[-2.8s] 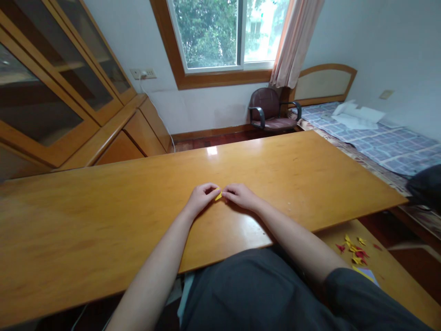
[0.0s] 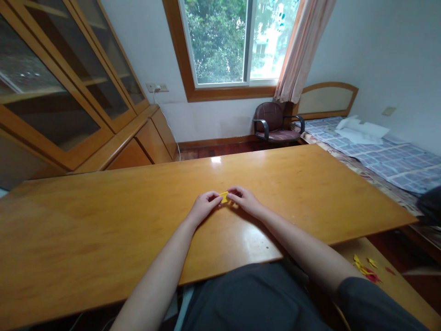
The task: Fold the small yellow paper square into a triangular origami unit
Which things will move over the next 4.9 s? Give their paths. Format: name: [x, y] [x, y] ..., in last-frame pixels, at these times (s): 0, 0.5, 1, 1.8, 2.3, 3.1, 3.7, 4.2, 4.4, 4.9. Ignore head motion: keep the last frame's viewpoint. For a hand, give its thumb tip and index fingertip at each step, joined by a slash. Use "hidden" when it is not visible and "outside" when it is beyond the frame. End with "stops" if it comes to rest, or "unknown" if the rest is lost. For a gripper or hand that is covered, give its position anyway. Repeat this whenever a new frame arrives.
small yellow origami paper: [225, 197] [220, 194] [225, 186] stops
left hand: [223, 198]/[221, 202] [219, 190]/[218, 192] [223, 184]/[223, 187] [223, 188]/[223, 189] [222, 187]/[223, 190] [221, 186]/[222, 190] [221, 186]/[222, 189] [224, 189]/[222, 188] [224, 189]/[221, 183] [222, 188]/[220, 184]
right hand: [227, 196]/[227, 194] [223, 192]/[224, 195] [229, 187]/[228, 189] [228, 187]/[227, 191] stops

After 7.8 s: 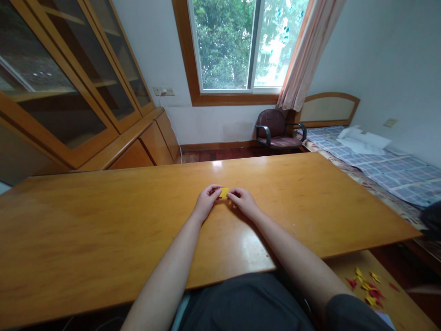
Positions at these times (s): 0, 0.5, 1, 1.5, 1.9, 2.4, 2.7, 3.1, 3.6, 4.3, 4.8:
left hand: [222, 190]/[222, 188] [222, 191]/[222, 191] [223, 193]/[224, 193] [223, 193]/[224, 191] [224, 192]/[224, 192] [226, 194]/[225, 196] [226, 194]/[225, 197] [224, 194]/[223, 196] [223, 192]/[222, 194] [225, 195]/[223, 197] [219, 190]/[218, 192]

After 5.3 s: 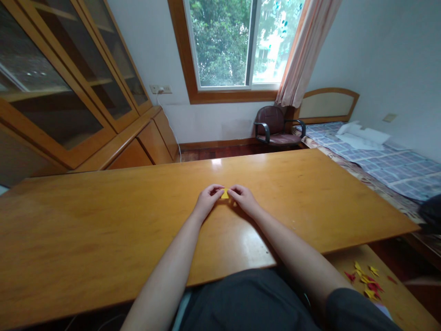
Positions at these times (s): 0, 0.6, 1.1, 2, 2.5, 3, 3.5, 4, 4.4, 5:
right hand: [228, 191]/[229, 196] [227, 192]/[228, 197] [228, 193]/[229, 196] [226, 195]/[227, 198] [226, 197]/[226, 201] [228, 191]/[229, 196] [227, 194]/[228, 198] [228, 191]/[227, 187] [227, 194]/[225, 192] [229, 194]/[227, 192]

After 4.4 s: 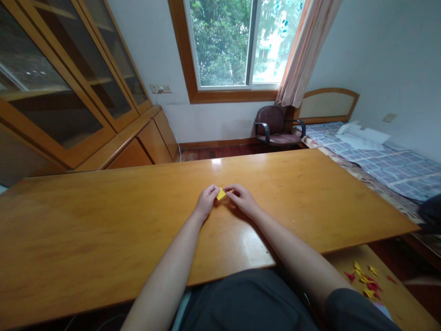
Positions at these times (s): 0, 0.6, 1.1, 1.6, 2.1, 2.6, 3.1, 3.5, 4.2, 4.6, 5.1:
left hand: [220, 190]/[217, 195] [222, 190]/[221, 184] stops
right hand: [227, 194]/[225, 192] [229, 194]/[227, 192] [228, 193]/[226, 192] [229, 192]/[228, 187] [228, 194]/[227, 183] [225, 197]/[225, 184] [228, 194]/[228, 182] [230, 191]/[230, 181] [231, 193]/[229, 184] [229, 195]/[228, 187] [228, 196]/[226, 187]

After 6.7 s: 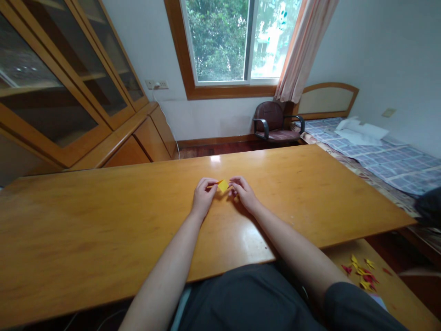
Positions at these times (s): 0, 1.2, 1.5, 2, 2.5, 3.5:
right hand: [232, 184]/[231, 182] [226, 192]/[226, 186] [227, 192]/[228, 181] [230, 189]/[230, 176] stops

